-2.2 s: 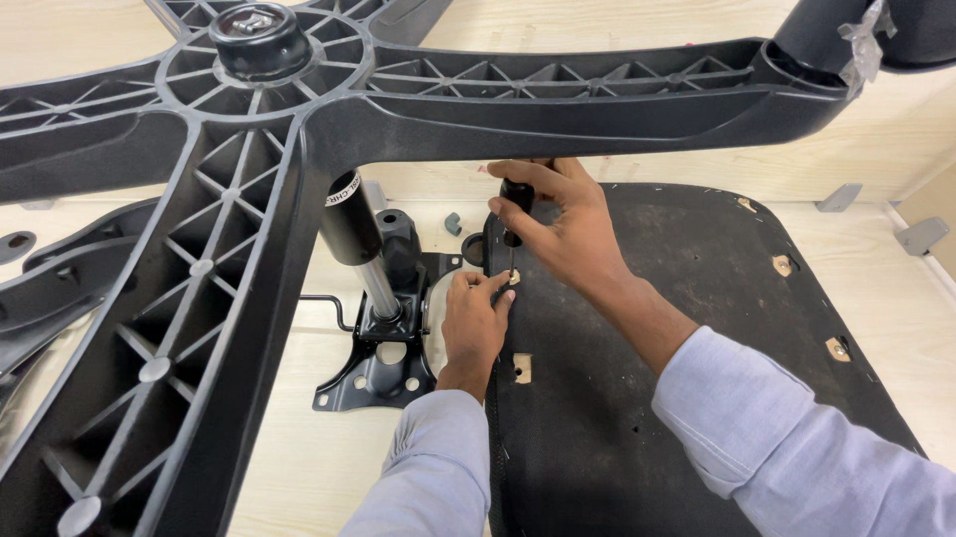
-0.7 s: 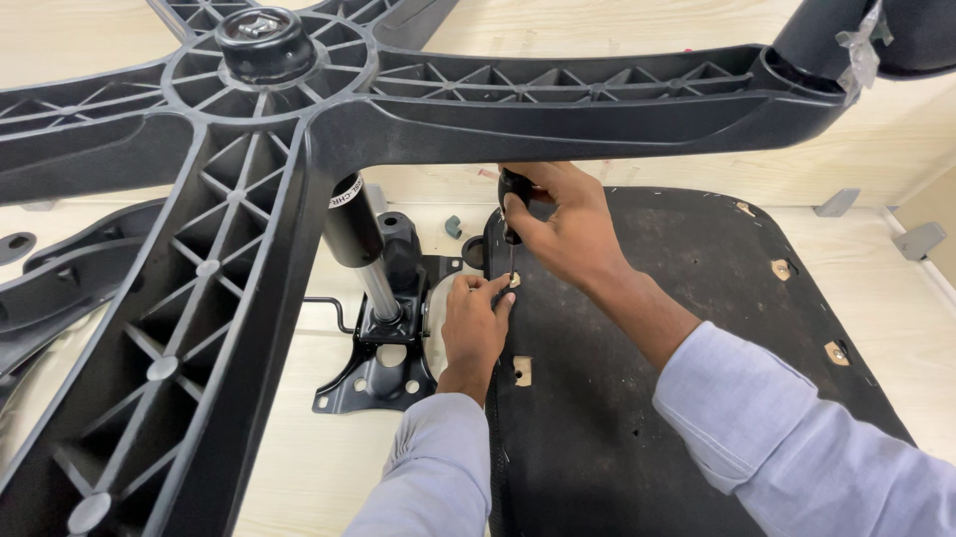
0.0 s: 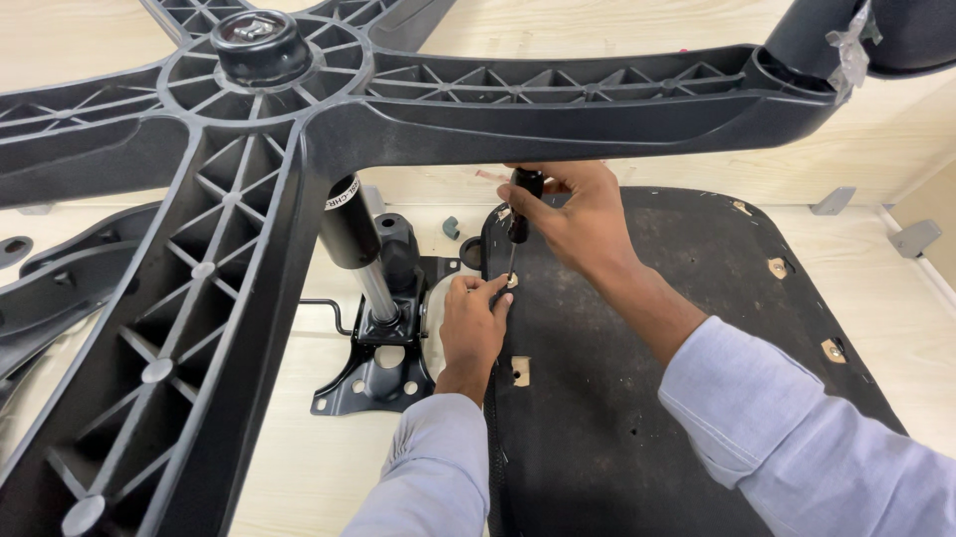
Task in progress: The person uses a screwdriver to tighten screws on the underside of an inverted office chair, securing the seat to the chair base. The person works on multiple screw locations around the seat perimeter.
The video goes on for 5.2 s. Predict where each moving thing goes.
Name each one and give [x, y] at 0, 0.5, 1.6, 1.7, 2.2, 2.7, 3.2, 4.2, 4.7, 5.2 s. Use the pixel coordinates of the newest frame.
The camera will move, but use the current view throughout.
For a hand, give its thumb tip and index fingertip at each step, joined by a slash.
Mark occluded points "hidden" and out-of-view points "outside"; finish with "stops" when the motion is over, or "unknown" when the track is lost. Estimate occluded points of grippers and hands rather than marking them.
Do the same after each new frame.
right hand: [504, 193]/[512, 169] [517, 186]/[518, 165] [520, 186]/[519, 172] [510, 182]/[516, 164] [524, 183]/[519, 167] [524, 188]/[530, 162] [514, 190]/[518, 165] [515, 194]/[525, 176] [515, 186]/[514, 169] [534, 183]/[534, 177]

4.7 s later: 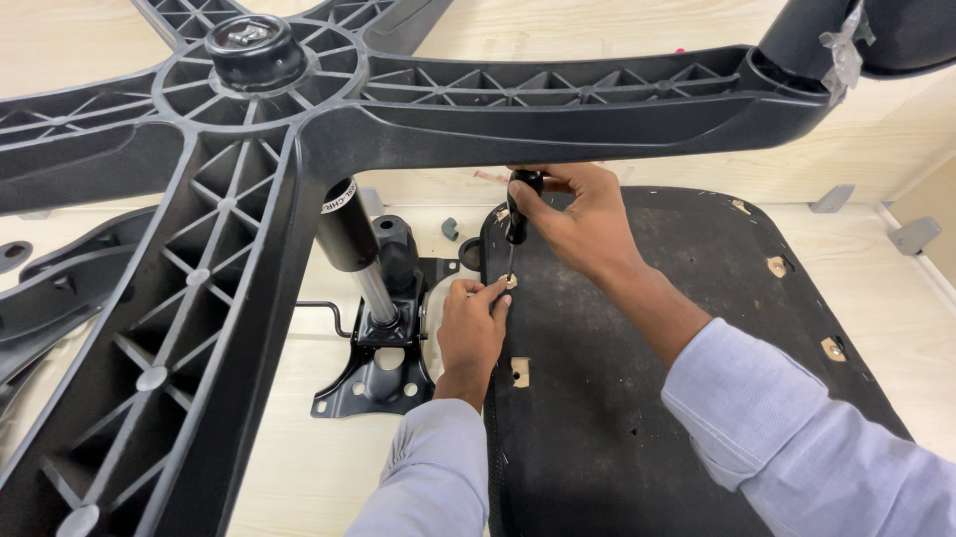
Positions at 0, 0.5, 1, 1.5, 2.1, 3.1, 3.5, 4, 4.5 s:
right hand: [514, 187]/[513, 171] [532, 184]/[533, 178] [530, 187]/[535, 169] [524, 186]/[527, 176] [530, 184]/[530, 169] [527, 190]/[532, 165] [517, 193]/[522, 182] [508, 200]/[511, 171] [518, 198]/[520, 166]

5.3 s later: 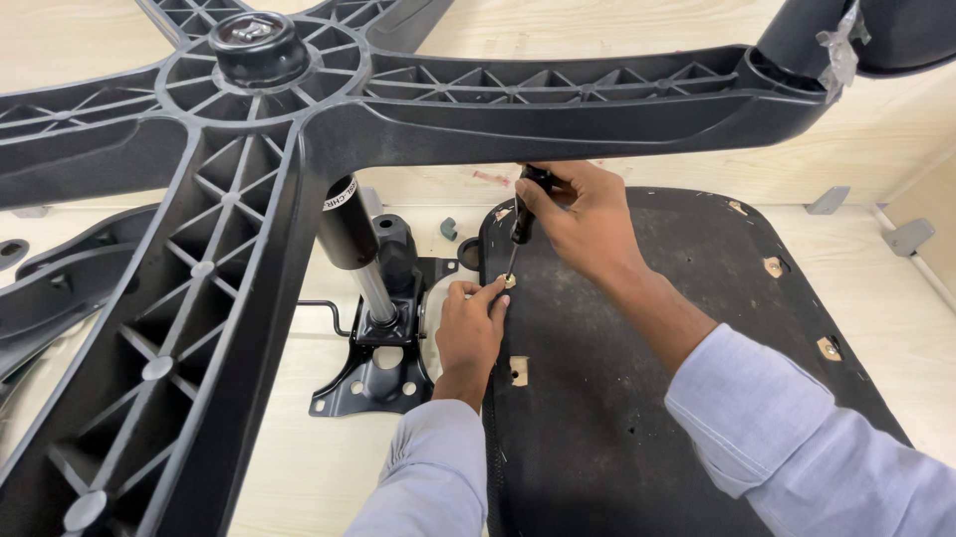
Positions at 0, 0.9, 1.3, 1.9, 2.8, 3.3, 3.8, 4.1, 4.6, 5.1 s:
left hand: [506, 301]/[503, 282] [506, 300]/[503, 282] [506, 300]/[503, 280] [519, 288]/[507, 276] stops
right hand: [525, 186]/[528, 164] [520, 191]/[529, 165] [529, 195]/[524, 165] [517, 192]/[523, 163] [509, 193]/[520, 187] [500, 190]/[508, 181] [504, 189]/[514, 173] [505, 197]/[512, 191] [507, 193]/[519, 194] [516, 188]/[525, 191]

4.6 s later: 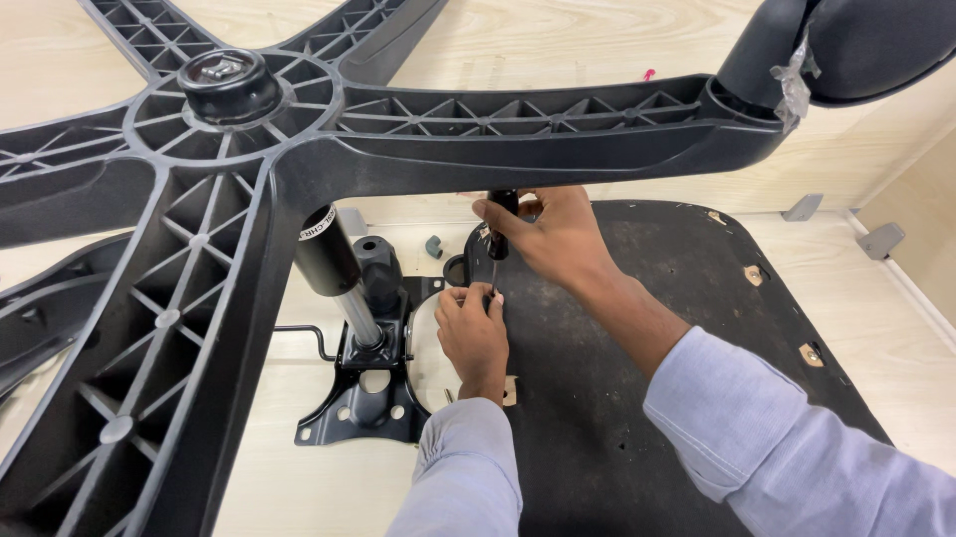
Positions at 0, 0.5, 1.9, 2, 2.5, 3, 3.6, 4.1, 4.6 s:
right hand: [484, 214]/[496, 214] [493, 209]/[502, 211] [492, 210]/[491, 205] [484, 212]/[488, 207] [488, 213]/[490, 211] [492, 212]/[494, 205] [485, 217]/[490, 208] [492, 214]/[493, 208] [476, 226]/[475, 196]

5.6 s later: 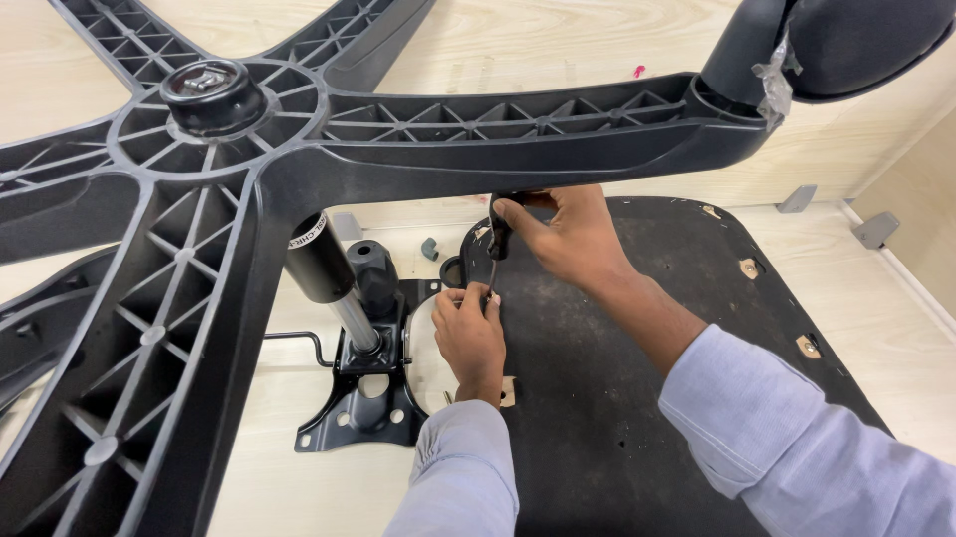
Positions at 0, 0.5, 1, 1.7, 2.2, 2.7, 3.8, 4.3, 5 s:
right hand: [497, 207]/[500, 194] [496, 209]/[499, 198] [496, 208]/[502, 205] [496, 208]/[502, 226] [499, 210]/[515, 237] [496, 207]/[495, 211] [490, 224]/[498, 220] [480, 227]/[488, 207] [493, 233]/[488, 188]

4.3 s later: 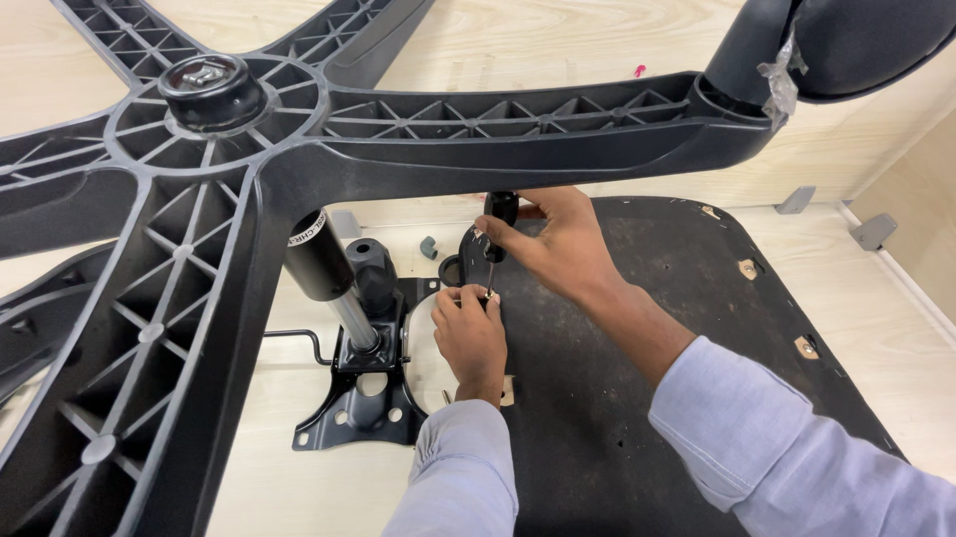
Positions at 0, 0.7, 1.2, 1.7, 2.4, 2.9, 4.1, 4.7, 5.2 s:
right hand: [480, 227]/[488, 207] [493, 233]/[488, 188] [486, 228]/[483, 199] [487, 235]/[502, 203] [491, 227]/[494, 206] [476, 233]/[476, 201] stops

